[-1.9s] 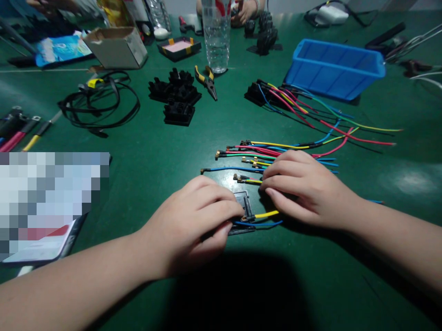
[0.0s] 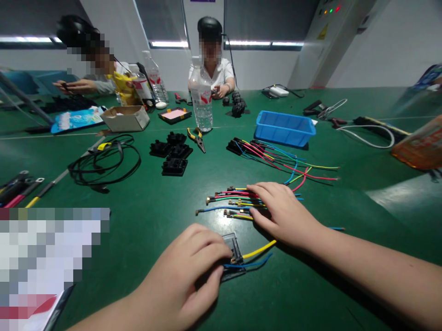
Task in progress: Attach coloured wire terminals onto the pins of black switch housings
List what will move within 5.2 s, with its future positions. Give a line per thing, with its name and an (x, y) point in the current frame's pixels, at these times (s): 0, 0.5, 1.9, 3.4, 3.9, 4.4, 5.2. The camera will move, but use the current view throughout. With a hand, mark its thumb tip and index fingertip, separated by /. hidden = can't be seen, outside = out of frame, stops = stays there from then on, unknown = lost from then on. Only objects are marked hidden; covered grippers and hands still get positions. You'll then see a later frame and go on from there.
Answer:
right hand: (252, 209)/(247, 190) (253, 208)/(246, 192) (251, 213)/(245, 196) (254, 216)/(247, 212) (262, 208)/(252, 207) (262, 207)/(255, 207) (258, 200)/(254, 201)

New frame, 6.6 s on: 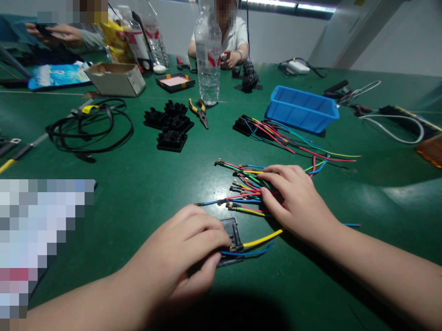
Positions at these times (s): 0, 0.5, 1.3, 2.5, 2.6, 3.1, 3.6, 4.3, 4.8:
bunch of loose coloured wires: (258, 188) (258, 187) (260, 187) (259, 187) (259, 186) (259, 186) (259, 186) (261, 178) (261, 178)
short red terminal wire: hidden hidden (243, 202) (243, 196) (241, 197) (245, 186) (246, 186) (261, 186) (243, 218)
left hand: (215, 247)/(235, 249) (216, 248)/(235, 248) (211, 245)/(233, 228) (215, 246)/(235, 240) stops
right hand: (263, 189)/(258, 178) (262, 189)/(259, 172) (258, 201)/(254, 196) (262, 198)/(265, 206) (262, 200)/(263, 207) (263, 197)/(258, 197) (262, 196)/(258, 196) (283, 196)/(275, 196) (259, 224)/(255, 226)

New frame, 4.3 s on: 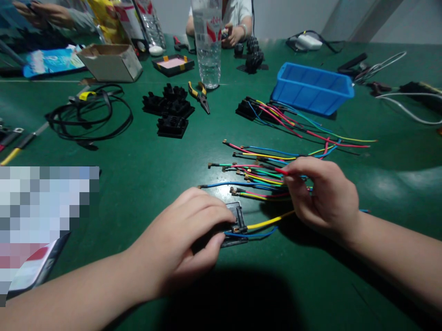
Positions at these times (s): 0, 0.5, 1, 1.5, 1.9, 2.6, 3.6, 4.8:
black switch housing: (231, 223) (231, 225) (233, 223) (228, 219) stops
short red terminal wire: (266, 168) (247, 202) (251, 194) (253, 187) (254, 198) (253, 203) (252, 207) (247, 210)
left hand: (219, 229)/(238, 224) (220, 229)/(237, 222) (219, 230)/(239, 224) (215, 226)/(226, 222) (217, 223)/(223, 209) (218, 223)/(225, 212) (220, 223)/(229, 214) (221, 222)/(229, 215)
right hand: (289, 179)/(281, 178) (263, 207)/(258, 210) (262, 188)/(263, 190) (268, 191)/(264, 191) (269, 201)/(265, 201) (267, 206)/(265, 209) (268, 211)/(265, 211) (271, 219)/(249, 214)

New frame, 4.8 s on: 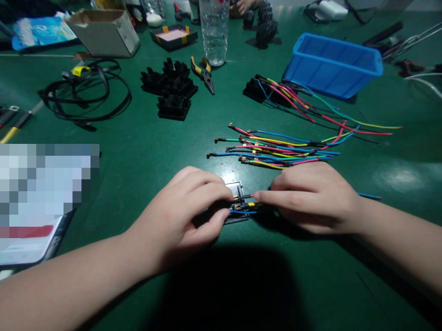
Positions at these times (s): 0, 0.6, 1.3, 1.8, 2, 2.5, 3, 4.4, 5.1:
left hand: (225, 208)/(234, 200) (224, 209)/(233, 201) (224, 208)/(235, 201) (225, 207)/(234, 201) (223, 208)/(237, 200) (226, 207)/(241, 202) (227, 208)/(237, 205) (224, 209)/(237, 205) (153, 234)/(157, 219)

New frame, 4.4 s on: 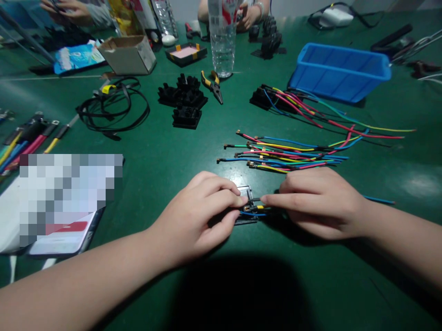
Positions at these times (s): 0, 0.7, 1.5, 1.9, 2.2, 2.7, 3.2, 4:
white charging cable: (47, 265) (47, 265) hidden hidden hidden (16, 279) stops
left hand: (233, 211)/(246, 207) (172, 230)/(174, 218) unknown

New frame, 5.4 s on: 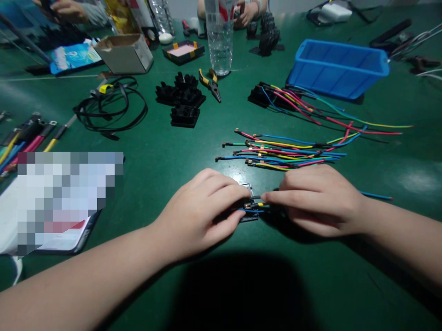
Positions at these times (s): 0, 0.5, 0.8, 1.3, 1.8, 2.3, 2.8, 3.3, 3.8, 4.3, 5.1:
left hand: (241, 212)/(250, 201) (240, 209)/(247, 206) (242, 210)/(247, 206) (236, 210)/(249, 201) (236, 211)/(250, 200) (238, 212)/(245, 205) (238, 210)/(246, 202) (238, 210)/(247, 201) (239, 210)/(243, 195) (217, 194)/(219, 198) (216, 198)/(215, 205)

